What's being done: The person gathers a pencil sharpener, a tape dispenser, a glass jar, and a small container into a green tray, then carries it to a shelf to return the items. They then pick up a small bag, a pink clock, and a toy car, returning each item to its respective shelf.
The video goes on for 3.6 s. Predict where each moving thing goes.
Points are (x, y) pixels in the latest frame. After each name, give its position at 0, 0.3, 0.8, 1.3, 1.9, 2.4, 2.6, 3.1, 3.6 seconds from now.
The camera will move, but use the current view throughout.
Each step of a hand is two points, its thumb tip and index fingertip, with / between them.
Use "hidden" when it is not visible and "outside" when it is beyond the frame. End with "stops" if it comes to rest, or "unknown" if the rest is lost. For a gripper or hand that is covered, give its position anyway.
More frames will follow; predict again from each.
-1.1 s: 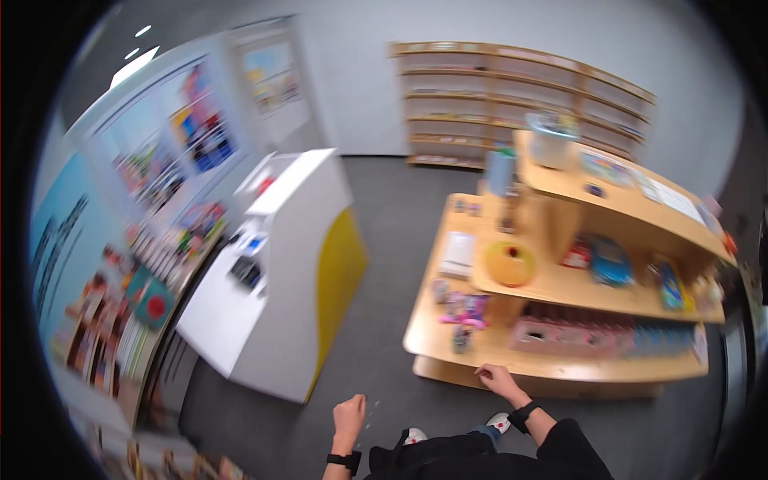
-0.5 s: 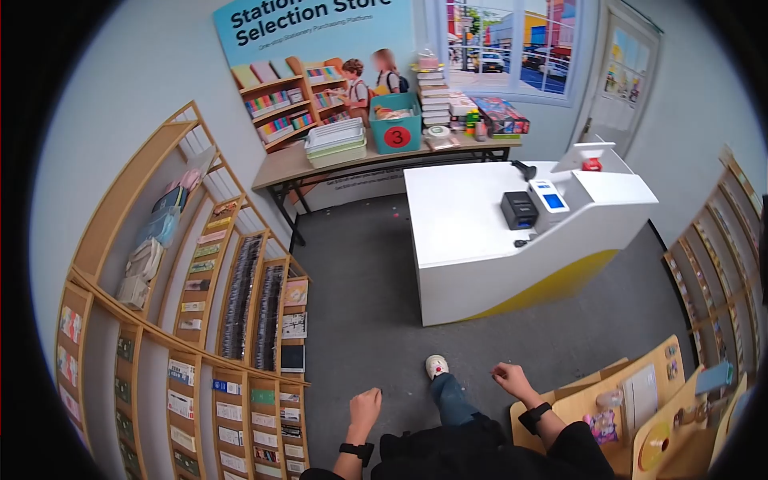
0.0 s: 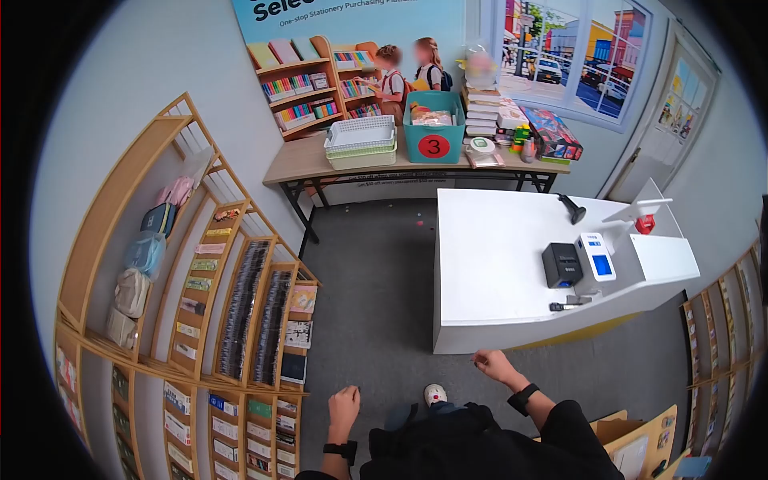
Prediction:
left hand: (356, 390)/(354, 390) (336, 356)/(334, 356) (305, 287)/(306, 287) (310, 261)/(315, 265) (324, 209)/(322, 210) (322, 219)/(321, 219) (321, 206)/(321, 206) (306, 185)/(306, 188) (320, 194)/(319, 194)
right hand: (477, 363)/(475, 359) (451, 332)/(449, 329) (396, 271)/(394, 271) (405, 236)/(404, 238) (406, 207)/(408, 205) (397, 179)/(395, 181) (399, 191)/(396, 192) (391, 187)/(393, 188) (396, 192)/(397, 197)

